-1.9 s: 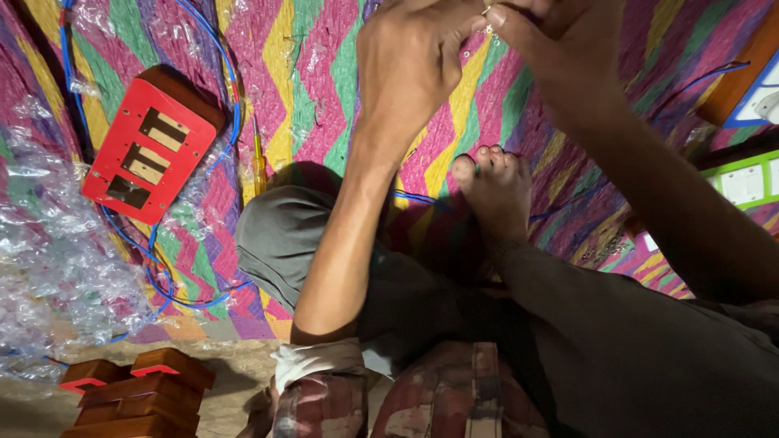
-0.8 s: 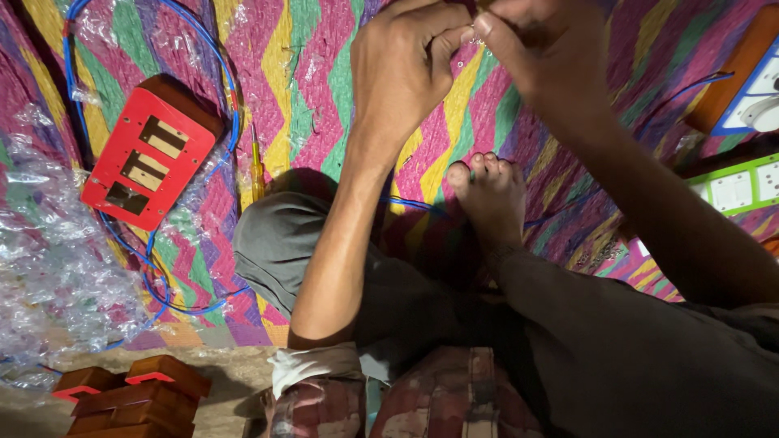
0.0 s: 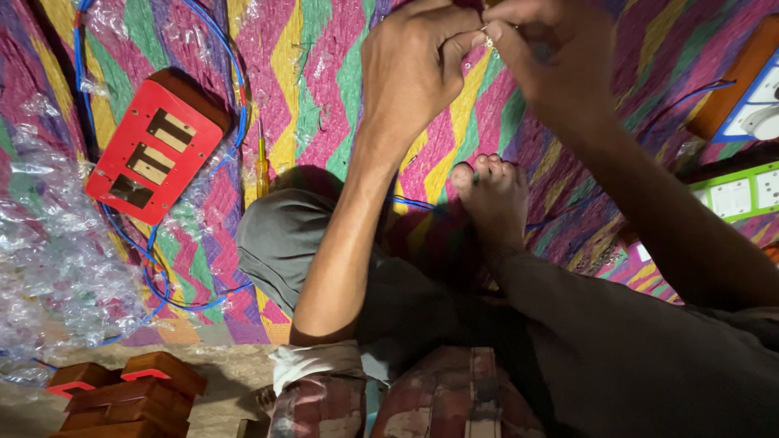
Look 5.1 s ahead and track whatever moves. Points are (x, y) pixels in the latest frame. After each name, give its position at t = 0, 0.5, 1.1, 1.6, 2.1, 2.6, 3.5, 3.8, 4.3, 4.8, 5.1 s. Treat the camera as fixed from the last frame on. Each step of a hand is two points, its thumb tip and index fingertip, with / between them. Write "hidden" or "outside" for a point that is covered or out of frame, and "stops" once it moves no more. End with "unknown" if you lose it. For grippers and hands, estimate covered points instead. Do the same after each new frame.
small silver screw: (484, 29) (486, 25) (482, 26) (478, 27) (480, 43) (406, 134) hidden hidden hidden hidden hidden
left hand: (479, 31)/(478, 23) (482, 29)/(475, 26) (478, 29)/(473, 26) (463, 24)/(448, 52) (419, 55)/(396, 60) outside/(365, 19) outside/(351, 16) outside/(360, 14) outside/(363, 18) outside/(377, 20) (455, 26)/(454, 17)
right hand: (508, 35)/(504, 36) (508, 23)/(502, 24) (502, 27)/(496, 22) (487, 37)/(490, 35) (492, 48)/(499, 51) (408, 149)/(413, 119) (426, 138)/(432, 131) (433, 118)/(432, 108) (419, 135)/(413, 129) (428, 122)/(433, 118) (488, 41)/(488, 40)

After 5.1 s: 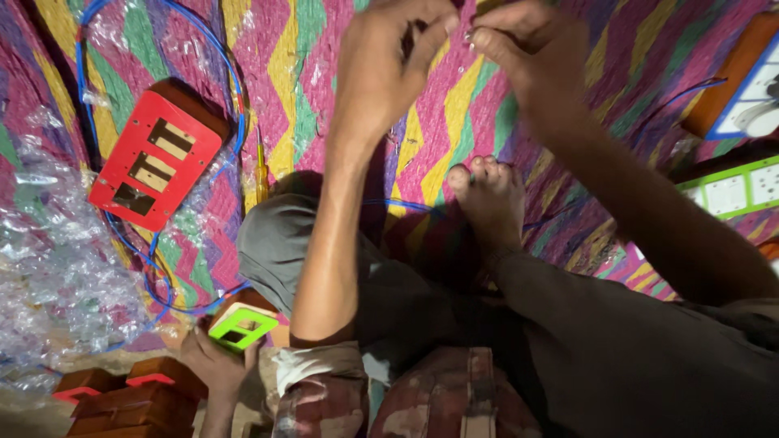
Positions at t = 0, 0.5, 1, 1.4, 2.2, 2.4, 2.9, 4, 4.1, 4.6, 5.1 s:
small silver screw: hidden hidden (491, 1) (488, 13) (485, 12) (485, 9) (484, 10) (481, 9) (484, 7) (485, 14) (483, 16)
left hand: (445, 30)/(445, 21) (468, 15)/outside (482, 24)/(481, 7) (484, 15)/(488, 11) (477, 24)/(482, 14) (477, 22)/(481, 14) (474, 21)/(479, 13) (474, 21)/(479, 13) (474, 20)/(479, 12) (474, 27)/(475, 22) (470, 33)/(472, 24)
right hand: (479, 44)/(480, 43) (486, 14)/(481, 5) (506, 19)/outside (497, 15)/outside (495, 19)/outside (494, 21)/outside (500, 27)/outside (497, 20)/outside (496, 29)/outside outside outside/(497, 4)

